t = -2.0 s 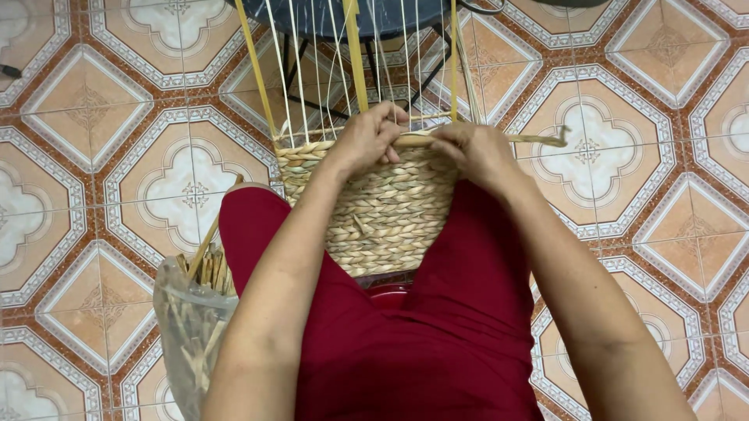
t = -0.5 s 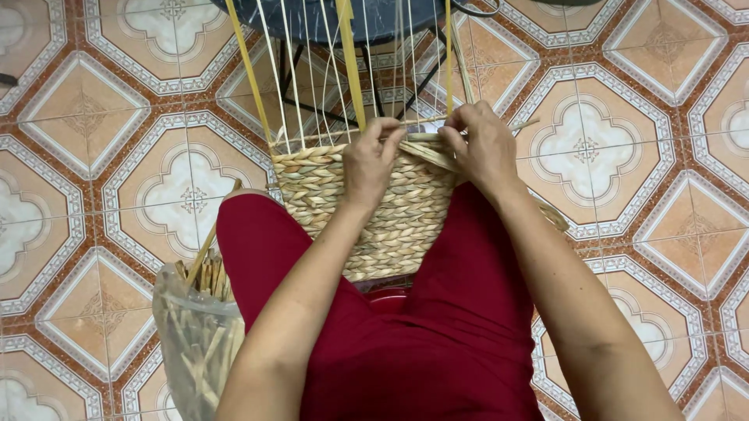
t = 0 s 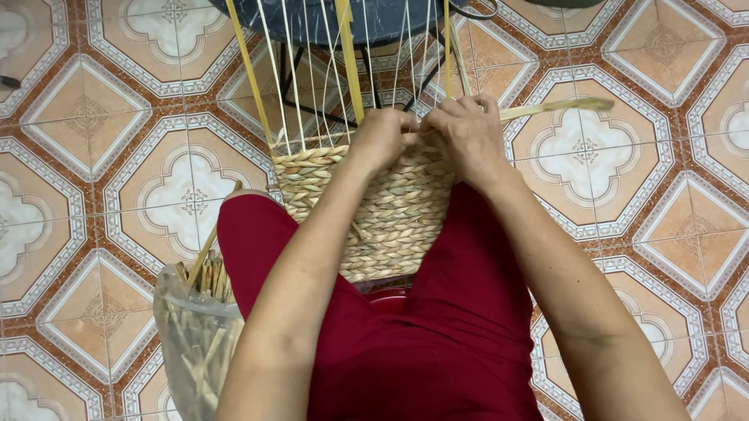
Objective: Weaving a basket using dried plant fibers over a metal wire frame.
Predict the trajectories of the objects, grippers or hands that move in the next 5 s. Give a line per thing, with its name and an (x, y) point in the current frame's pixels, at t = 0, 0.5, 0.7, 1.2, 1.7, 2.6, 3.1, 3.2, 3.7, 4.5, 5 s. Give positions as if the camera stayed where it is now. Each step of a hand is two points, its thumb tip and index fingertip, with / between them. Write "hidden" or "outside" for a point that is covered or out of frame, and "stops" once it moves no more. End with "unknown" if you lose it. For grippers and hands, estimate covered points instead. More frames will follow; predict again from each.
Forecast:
woven basket on wire frame: (380, 215) (378, 214) (380, 217) (381, 219) (382, 218) (384, 218) (374, 220) (384, 221) (384, 218) (364, 204) (362, 205)
long dried fiber strand: (538, 109) (471, 68) (485, 92) (467, 177) (431, 143) (520, 164) (548, 140) (545, 137) (448, 147) (487, 81) (449, 69)
short dried fiber strand: (516, 149) (517, 167) (439, 166) (433, 145) (526, 143) (482, 105) (474, 93) (448, 154) (443, 152) (534, 111) (462, 141)
left hand: (419, 138)/(419, 135) (411, 134)/(414, 128) (418, 132)/(417, 137) (419, 122)/(423, 119) (423, 127)/(423, 126) (425, 131)/(421, 127) (432, 128)/(430, 128) (437, 136)/(436, 128) (420, 120)/(409, 121) (451, 151)/(438, 147) (446, 141)/(437, 127)
right hand: (427, 137)/(429, 128) (436, 115)/(432, 109) (456, 121)/(444, 122) (438, 143)/(457, 140) (445, 149)/(449, 145) (451, 121)/(449, 104) (469, 122)/(458, 113) (468, 119)/(462, 100) (456, 142)/(467, 136) (456, 126)/(460, 114) (463, 116)/(453, 106)

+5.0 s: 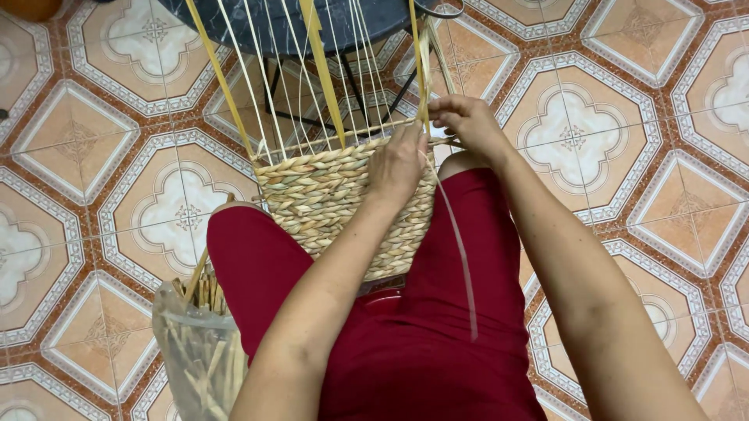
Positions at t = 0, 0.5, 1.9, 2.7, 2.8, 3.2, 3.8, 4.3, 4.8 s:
woven basket on wire frame: (349, 210) (346, 209) (344, 212) (345, 212) (343, 210) (342, 210) (373, 221) stops
long dried fiber strand: (424, 70) (408, 80) (471, 126) (529, 65) (514, 43) (327, 137) (361, 179) (362, 178) (347, 173)
short dried fiber strand: (442, 140) (440, 146) (469, 155) (476, 157) (473, 153) (435, 140) hidden hidden hidden
left hand: (426, 141)/(417, 128) (426, 143)/(417, 137) (413, 140)/(418, 129) (440, 133)/(436, 122) (435, 128)/(430, 123) (432, 118)/(431, 118) (427, 125)/(432, 124) (407, 134)/(400, 131) (400, 125)/(398, 122)
right hand: (442, 115)/(431, 106) (428, 130)/(421, 125) (498, 89)/(491, 97) outside/(605, 20) (559, 24)/(547, 29) (439, 137)/(440, 143) (430, 132)/(429, 123) (431, 127)/(419, 120) (430, 132)/(416, 114)

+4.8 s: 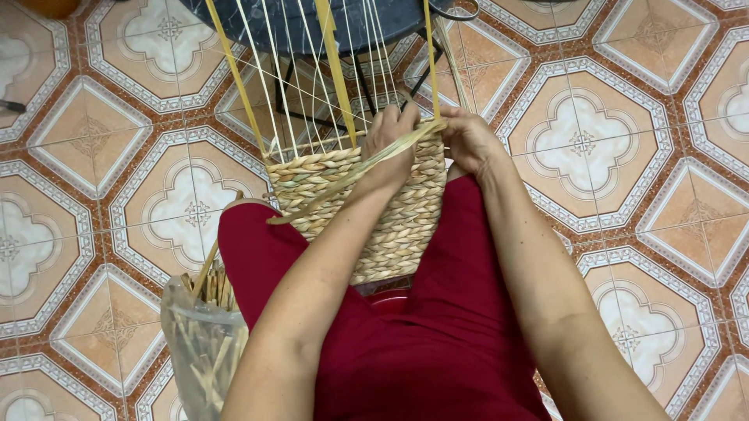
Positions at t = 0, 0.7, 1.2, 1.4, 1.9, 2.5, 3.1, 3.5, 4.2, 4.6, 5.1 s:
woven basket on wire frame: (386, 220) (389, 215) (396, 219) (399, 223) (353, 206) (378, 217) (375, 214) (384, 220) (380, 214) (381, 214) (368, 210)
long dried fiber strand: (360, 171) (339, 107) (353, 129) (366, 162) (382, 175) (326, 89) (296, 126) (304, 157) (303, 153) (305, 178) (330, 165)
short dried fiber strand: hidden hidden hidden hidden hidden (410, 168) (411, 169) (419, 155) (398, 112) hidden hidden
left hand: (415, 124)/(414, 121) (445, 125)/(432, 119) (448, 115)/(433, 115) (442, 128)/(432, 104) (428, 173)/(423, 145) (400, 99)/(408, 119) (388, 144)/(375, 119) (412, 161)/(388, 133) (397, 124)/(395, 122) (412, 136)/(412, 131) (273, 159)/(271, 163)
right hand: (444, 132)/(430, 113) (435, 126)/(435, 109) (432, 127)/(436, 105) (437, 115)/(436, 101) (441, 131)/(443, 110) (427, 118)/(424, 113) (420, 124)/(425, 117) (421, 117)/(425, 111) (413, 119)/(417, 115) (402, 124)/(402, 120) (406, 121)/(410, 117)

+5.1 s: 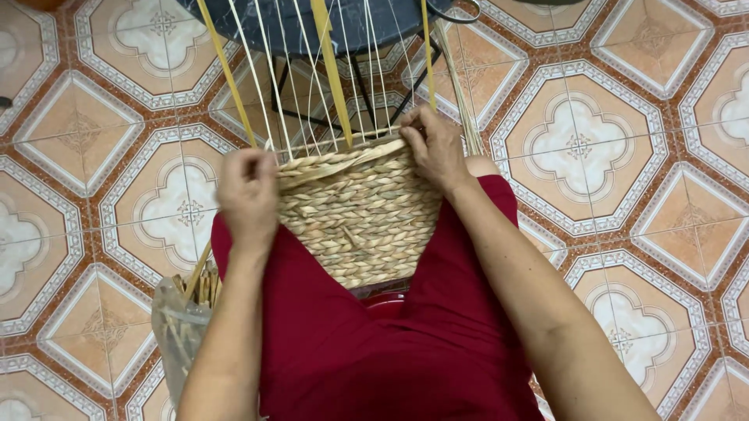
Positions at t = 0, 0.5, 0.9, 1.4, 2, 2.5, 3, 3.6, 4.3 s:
long dried fiber strand: (328, 170) (312, 170) (311, 173) (300, 183) (299, 184) (292, 193) (284, 183) (313, 73) (235, 142)
dried fiber strand: hidden hidden (91, 224) (292, 177) (293, 175) (292, 178) (284, 169) (287, 188) (357, 163)
left hand: (269, 163)/(267, 167) (222, 285)/(223, 284) (117, 235)/(121, 222) (398, 142)/(397, 134) (405, 141)/(400, 129) (400, 141)/(394, 136) (380, 151)/(367, 144) (384, 119)/(389, 106) (334, 145)/(332, 143)
right hand: (405, 126)/(409, 122) (403, 125)/(407, 120) (403, 126)/(406, 121) (410, 131)/(413, 125) (417, 147)/(420, 140) (407, 133)/(411, 127) (393, 140)/(391, 127) (400, 125)/(401, 119) (389, 132)/(391, 130)

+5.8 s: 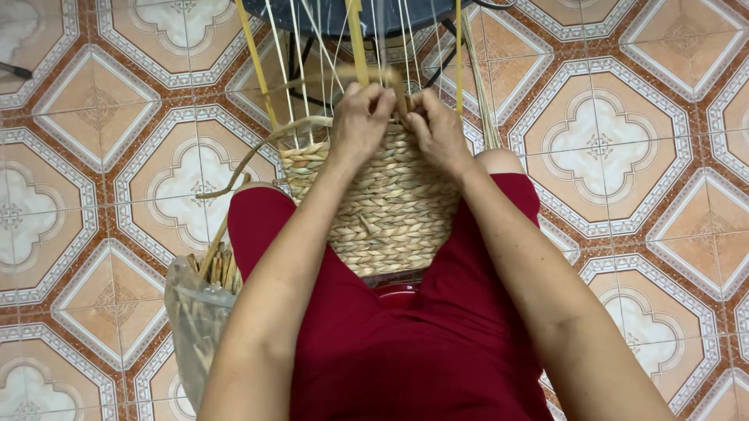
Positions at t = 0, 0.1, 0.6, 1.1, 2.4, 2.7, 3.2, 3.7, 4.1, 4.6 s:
long dried fiber strand: (272, 138) (277, 148) (356, 150) (284, 177) (310, 92) (276, 136) (251, 163) (265, 184) (260, 164) (291, 206)
dried fiber strand: (339, 74) (347, 120) (298, 93) (296, 144) (282, 118) (362, 138) (287, 99) (261, 92) (270, 135) (305, 90)
left hand: (381, 92)/(386, 103) (362, 84)/(377, 103) (314, 100)/(242, 67) (358, 126)/(350, 121) (377, 98)/(383, 98) (315, 74)/(341, 62) (360, 146)/(349, 131) (371, 144)/(365, 129) (369, 135)/(354, 122) (373, 167)/(364, 164)
right hand: (407, 115)/(411, 108) (406, 113)/(409, 108) (404, 123)/(395, 117) (398, 129)/(396, 121) (400, 114)/(400, 113) (385, 116)/(386, 117) (382, 116)/(384, 115) (460, 14)/(464, 23) (370, 134)/(368, 120) (375, 129)/(376, 123)

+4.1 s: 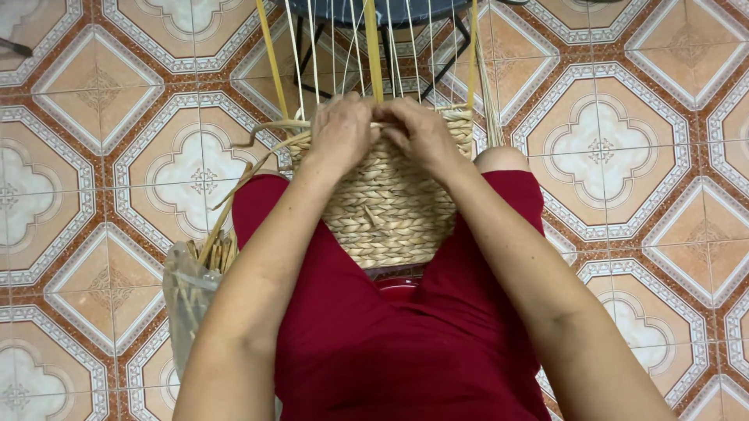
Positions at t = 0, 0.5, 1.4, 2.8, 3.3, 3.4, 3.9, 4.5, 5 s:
long dried fiber strand: (269, 152) (299, 196) (291, 190) (282, 177) (283, 175) (290, 182) (293, 181) (338, 131) (322, 144)
dried fiber strand: (281, 124) (318, 80) (326, 114) (325, 155) (374, 157) (357, 167) (362, 170) (356, 173) (356, 178)
left hand: (379, 129)/(365, 115) (382, 161)/(372, 158) (388, 129)/(381, 126) (377, 126)/(372, 129) (380, 121)/(372, 132) (377, 122)/(370, 134) (345, 132)/(348, 134) (309, 122)/(307, 131) (257, 142)/(268, 140)
right hand: (382, 127)/(380, 113) (386, 122)/(388, 116) (403, 121)/(396, 109) (384, 124)/(382, 126) (388, 113)/(393, 114) (383, 116)/(392, 110) (385, 124)/(390, 119) (389, 115)/(402, 115) (440, 95)/(433, 94)

